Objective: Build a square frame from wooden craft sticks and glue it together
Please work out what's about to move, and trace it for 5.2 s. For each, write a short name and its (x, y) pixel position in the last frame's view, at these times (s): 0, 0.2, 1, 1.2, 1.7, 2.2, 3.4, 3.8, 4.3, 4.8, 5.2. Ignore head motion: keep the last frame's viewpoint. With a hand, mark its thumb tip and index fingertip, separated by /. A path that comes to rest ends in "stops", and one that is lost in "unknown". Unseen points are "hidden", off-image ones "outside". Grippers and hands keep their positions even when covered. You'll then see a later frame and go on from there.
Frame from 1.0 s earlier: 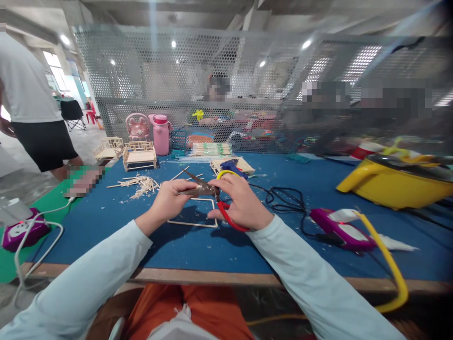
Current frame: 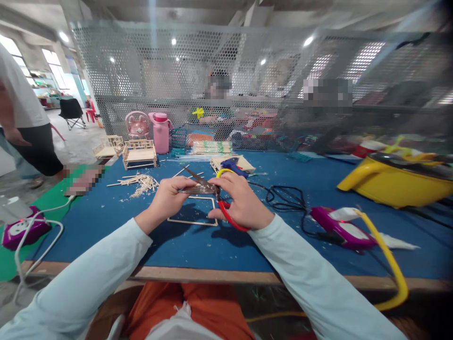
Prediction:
scissors with red and yellow handles: (217, 191) (217, 190) (217, 191) (218, 192) (217, 195) (216, 194) (224, 182) (214, 193) (214, 193) (214, 191) (235, 174)
bunch of short wooden stick pieces: (196, 188) (196, 188) (198, 189) hidden hidden hidden (201, 190) (203, 192) (204, 194) (204, 196) (201, 194)
left hand: (190, 190)/(201, 188) (191, 189)/(201, 188) (191, 190)/(202, 189) (193, 191)/(203, 192) (192, 193)/(202, 192) (196, 193)/(200, 190) (207, 193)/(205, 181) (207, 196)/(207, 186) (205, 192)/(199, 177) (206, 195)/(197, 177) (204, 191)/(200, 186)
right hand: (206, 219)/(207, 183) (205, 218)/(207, 183) (206, 219)/(207, 183) (207, 219)/(208, 185) (207, 217)/(208, 188) (204, 218)/(207, 186) (208, 196)/(217, 174) (200, 207)/(206, 186) (203, 210)/(207, 186) (205, 209)/(205, 177) (230, 176)/(229, 169)

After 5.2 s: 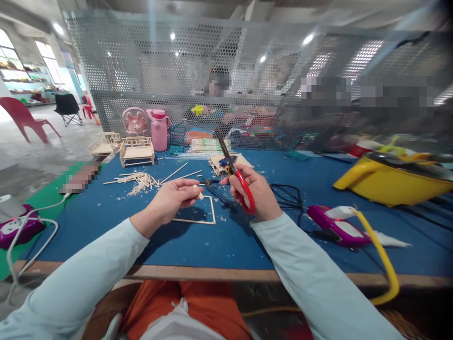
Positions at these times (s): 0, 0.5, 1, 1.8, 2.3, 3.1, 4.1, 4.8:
scissors with red and yellow handles: (234, 173) (269, 221) hidden hidden (278, 222) stops
bunch of short wooden stick pieces: (199, 193) (154, 175) (158, 178) (138, 164) (119, 150) (160, 174) (178, 194) (182, 201)
wooden stick: hidden hidden hidden hidden (154, 180) (183, 169) hidden hidden
left hand: (202, 190)/(199, 184) (157, 169)/(152, 165) (160, 175)/(158, 171) (137, 160)/(133, 157) (121, 155)/(117, 152) (164, 171)/(161, 165) (175, 190)/(185, 188) (182, 198)/(191, 196)
right hand: (229, 175)/(227, 168) (266, 222)/(263, 214) (216, 192)/(214, 186) (178, 188)/(174, 188) (153, 182)/(158, 181) (181, 179)/(178, 171) (134, 179)/(130, 176) (129, 174)/(132, 173)

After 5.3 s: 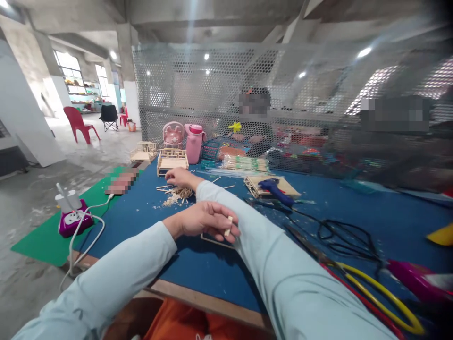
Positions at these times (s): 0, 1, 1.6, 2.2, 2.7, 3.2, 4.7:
bunch of short wooden stick pieces: (229, 227) (231, 209) (228, 219) (228, 214) (229, 211) (230, 218) (238, 217)
wooden stick: (167, 177) (251, 199) (237, 210) (230, 203) (232, 203) (235, 212) (244, 207)
left hand: (231, 224)/(235, 221) (234, 203)/(233, 199) (239, 219)/(231, 199) (238, 214)/(226, 190) (241, 217)/(229, 195) (242, 229)/(228, 194) (238, 225)/(229, 183)
right hand: (166, 183)/(167, 181) (249, 199)/(248, 202) (236, 208)/(237, 215) (230, 226)/(232, 194) (233, 222)/(234, 210) (237, 215)/(230, 212) (239, 210)/(239, 216)

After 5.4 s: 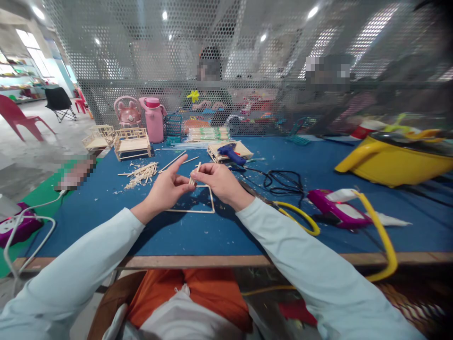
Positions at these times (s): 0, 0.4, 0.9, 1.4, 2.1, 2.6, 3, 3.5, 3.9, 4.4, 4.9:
dark blue cutting pliers: hidden hidden hidden hidden hidden hidden hidden hidden (218, 175) (216, 171) (213, 135)
bunch of short wooden stick pieces: (192, 181) (194, 183) (188, 175) (188, 178) (193, 182) (193, 182) (192, 186) (192, 184) (186, 174) (184, 173) (174, 162)
wooden stick: (197, 171) (195, 175) (191, 171) (192, 173) (196, 174) (196, 173) (195, 175) (193, 174) (189, 168) (185, 168) (176, 157)
left hand: (196, 187)/(186, 155) (200, 186)/(199, 185) (198, 181)/(195, 185) (201, 185)/(196, 189) (203, 195)/(202, 190) (197, 190)/(196, 194) (200, 197)/(202, 181) (198, 185)/(200, 176) (192, 179)/(195, 175) (193, 176)/(193, 174) (185, 163)/(186, 162)
right hand: (190, 174)/(194, 179) (188, 179)/(194, 182) (195, 168)/(190, 173) (189, 181)/(191, 180) (191, 175)/(196, 180) (190, 175)/(195, 180) (189, 179)/(195, 182) (187, 176)/(191, 179) (256, 196)/(253, 198) (231, 185)/(225, 182) (220, 149)/(223, 157)

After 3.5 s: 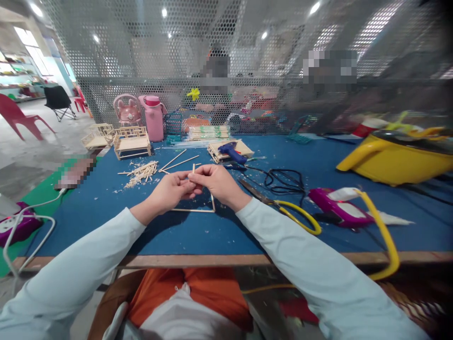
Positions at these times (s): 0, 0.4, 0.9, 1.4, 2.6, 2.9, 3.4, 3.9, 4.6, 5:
dark blue cutting pliers: hidden (219, 173) (217, 170) (214, 134) (226, 158) (213, 176) (210, 179) (210, 177) (203, 180) (200, 180)
bunch of short wooden stick pieces: (193, 183) (187, 173) (184, 172) (174, 160) (179, 166) (185, 173) (187, 176) hidden hidden hidden
wooden stick: (193, 173) (189, 167) (186, 167) (176, 155) (182, 161) (188, 168) (191, 170) (192, 170) (189, 171) (187, 168)
left hand: (199, 184)/(201, 175) (192, 178)/(195, 174) (194, 175)/(193, 173) (186, 161)/(186, 161) (188, 170)/(185, 169) (189, 177)/(188, 177) (193, 179)/(192, 181) (186, 173)/(184, 176) (191, 173)/(190, 186) (188, 171)/(182, 184)
right hand: (188, 174)/(192, 178) (257, 195)/(254, 197) (231, 184)/(226, 180) (221, 147)/(224, 155) (236, 179)/(217, 152) (233, 189)/(206, 172) (229, 190)/(202, 174) (212, 184)/(201, 179) (212, 190)/(201, 184) (212, 190)/(200, 174)

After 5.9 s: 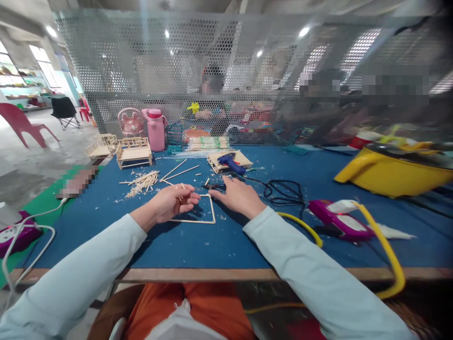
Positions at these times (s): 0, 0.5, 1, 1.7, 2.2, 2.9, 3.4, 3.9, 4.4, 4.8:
dark blue cutting pliers: (216, 188) (224, 186) (234, 183) stops
bunch of short wooden stick pieces: (183, 192) (189, 210) (176, 194) (189, 211) (189, 207) (189, 192) (190, 190) (189, 192) stops
left hand: (191, 190)/(193, 190) (199, 202)/(206, 205) (180, 181)/(187, 184) (202, 204)/(210, 199) (206, 195)/(209, 191) (200, 174)/(203, 184) (182, 174)/(195, 183) (190, 191)/(197, 175) (199, 184)/(199, 175) (194, 183)/(183, 172)
right hand: (211, 189)/(222, 182) (191, 211)/(184, 197) (227, 211)/(227, 207) (190, 212)/(186, 198) (189, 211)/(186, 193) (188, 200)/(185, 184) (188, 198)/(187, 188) (187, 204)/(187, 189) (187, 208)/(189, 192) (184, 207)/(186, 191)

